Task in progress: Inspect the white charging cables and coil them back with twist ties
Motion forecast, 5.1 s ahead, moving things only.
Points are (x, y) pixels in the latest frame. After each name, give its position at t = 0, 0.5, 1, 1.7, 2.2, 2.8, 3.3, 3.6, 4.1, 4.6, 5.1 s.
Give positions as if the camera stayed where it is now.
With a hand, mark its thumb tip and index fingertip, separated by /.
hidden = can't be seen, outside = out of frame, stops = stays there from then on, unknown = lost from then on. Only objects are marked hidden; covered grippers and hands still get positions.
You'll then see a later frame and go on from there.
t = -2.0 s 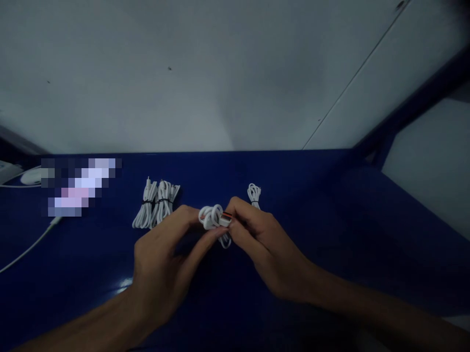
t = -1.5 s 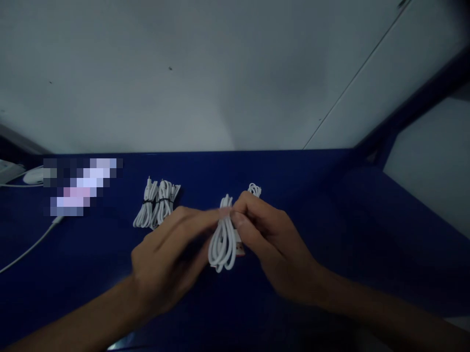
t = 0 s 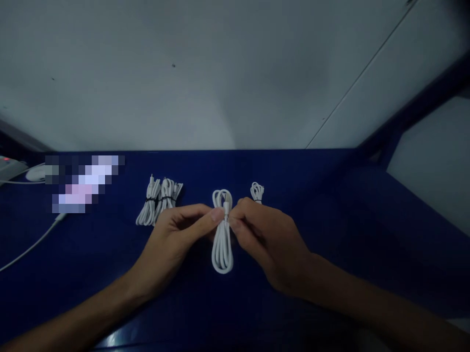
coiled white cable with white tie: (222, 227) (228, 232) (225, 239) (211, 235) (212, 234) (214, 215) (223, 228) (235, 250) (234, 239) (235, 236) (235, 241)
left hand: (223, 211)/(231, 233) (218, 232)/(234, 222) unknown
right hand: (229, 222)/(241, 241) (229, 208)/(239, 236) (230, 212)/(239, 239) (231, 216)/(230, 218) (223, 242)/(227, 224) (224, 236)/(228, 222) (237, 217)/(237, 190) (232, 202)/(224, 219) (239, 193)/(247, 220) (238, 200)/(258, 220) (236, 203)/(254, 221)

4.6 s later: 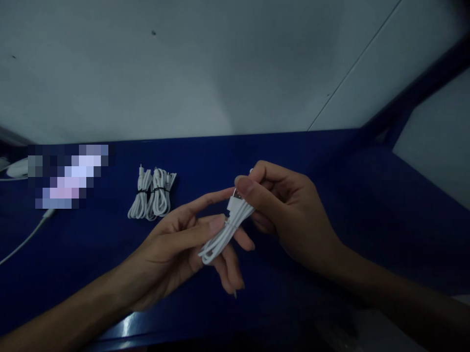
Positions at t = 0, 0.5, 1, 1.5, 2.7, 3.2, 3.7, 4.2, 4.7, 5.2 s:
coiled white cable with white tie: (228, 227) (229, 232) (228, 236) (233, 242) (251, 254) (249, 257) (252, 260) (255, 265) (258, 267) (263, 255)
left hand: (221, 215)/(246, 187) (228, 218)/(247, 195) (227, 215)/(234, 190) (230, 231)/(238, 223) (238, 241)/(249, 232) (240, 246)/(248, 241) (238, 238)/(254, 236) (243, 252)/(248, 244) (242, 253)/(248, 246) (237, 239)/(249, 234)
right hand: (229, 185)/(255, 207) (228, 189)/(250, 209) (225, 185)/(241, 216) (225, 186)/(246, 224) (217, 207)/(233, 242) (214, 210)/(236, 247) (214, 209)/(231, 241) (212, 213)/(233, 245) (209, 215)/(236, 248) (214, 209)/(237, 240)

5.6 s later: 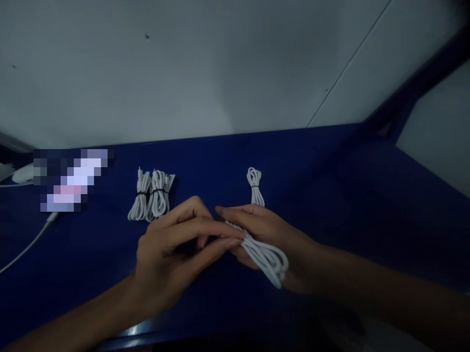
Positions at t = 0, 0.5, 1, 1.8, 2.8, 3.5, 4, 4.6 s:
coiled white cable with white tie: (259, 254) (244, 228) (236, 213) (235, 221) (219, 201) (221, 207) (220, 208) (216, 201)
left hand: (235, 242)/(244, 235) (227, 217)/(228, 191) (245, 242)/(249, 235) (233, 231)/(243, 262) (204, 211)/(205, 208) (202, 205)/(202, 214) (205, 204)/(202, 216) (202, 206)/(204, 207)
right hand: (212, 208)/(223, 236) (227, 179)/(242, 208) (236, 171)/(222, 195) (224, 185)/(248, 220) (213, 207)/(210, 200) (215, 226)/(220, 211) (215, 225)/(220, 209) (213, 218)/(213, 200)

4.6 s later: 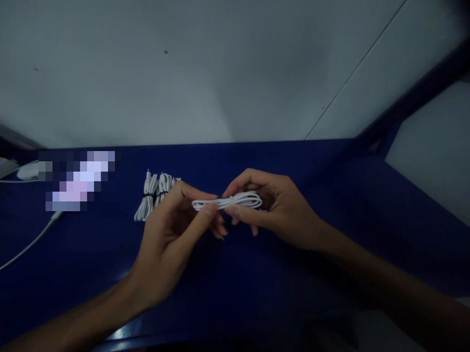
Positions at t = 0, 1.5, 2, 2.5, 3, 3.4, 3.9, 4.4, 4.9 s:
coiled white cable with white tie: (228, 202) (275, 194) (266, 200) (265, 191) (272, 198) (289, 192) (287, 191) (268, 191) (266, 190)
small coiled white cable with black tie: (255, 197) (255, 197) (255, 197) (253, 187) stops
left hand: (218, 205)/(220, 206) (224, 218)/(218, 215) (223, 218)/(219, 214) (222, 218)/(219, 215) (223, 218)/(219, 215) (222, 219)/(219, 214) (221, 219)/(218, 215) (221, 218)/(218, 214) (223, 223)/(220, 217)
right hand: (227, 218)/(226, 201) (264, 192)/(269, 182) (250, 189)/(261, 181) (248, 184)/(255, 176) (268, 181)/(272, 183) (302, 180)/(299, 172) (282, 190)/(288, 196) (260, 186)/(270, 196) (244, 176)/(263, 176)

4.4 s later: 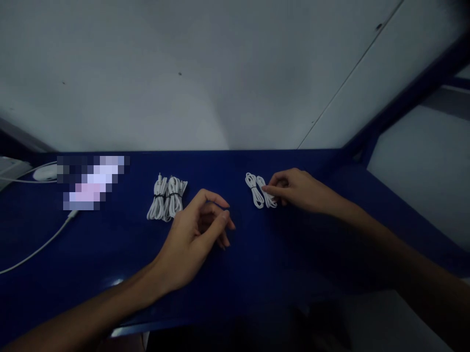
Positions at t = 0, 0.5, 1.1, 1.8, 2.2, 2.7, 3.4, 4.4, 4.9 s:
coiled white cable with white tie: (267, 193) (266, 192) (263, 193) hidden hidden (262, 181) hidden hidden hidden
coiled white cable with black tie: (159, 197) (159, 197) (160, 198) (189, 179) (230, 192) (224, 199) (227, 192) (223, 186) (228, 192)
left hand: (232, 210)/(229, 208) (234, 214)/(231, 210) (162, 190)/(144, 197) (199, 186)/(188, 186) (249, 201)/(244, 195) (238, 213)/(237, 198) (232, 188)/(234, 194) (226, 187)/(234, 182) (233, 191)/(237, 188)
right hand: (260, 188)/(269, 197) (247, 179)/(263, 180) (250, 182)/(263, 168) (230, 187)/(234, 180) (237, 192)/(235, 191) (230, 206)/(231, 205) (234, 198)/(237, 204) (239, 191)/(247, 201) (240, 193)/(238, 194)

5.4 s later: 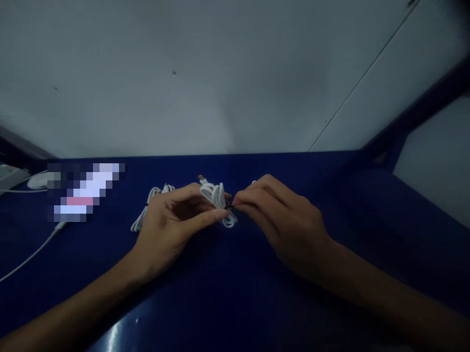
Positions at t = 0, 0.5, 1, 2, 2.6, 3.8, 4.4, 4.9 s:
coiled white cable with black tie: (220, 203) (218, 202) (221, 206) (223, 209) (227, 204) (226, 216) (222, 208) (223, 214)
left hand: (230, 214)/(228, 202) (226, 211)/(223, 206) (231, 216)/(227, 209) (234, 219)/(230, 202) (230, 217)/(230, 207) (230, 215)/(241, 216) (226, 208)/(237, 205) (223, 209)/(238, 210)
right hand: (242, 203)/(233, 209) (236, 212)/(230, 208) (246, 202)/(233, 210) (246, 206)/(238, 215) (233, 209)/(235, 214) (238, 204)/(234, 206) (245, 196)/(235, 204) (240, 198)/(243, 210)

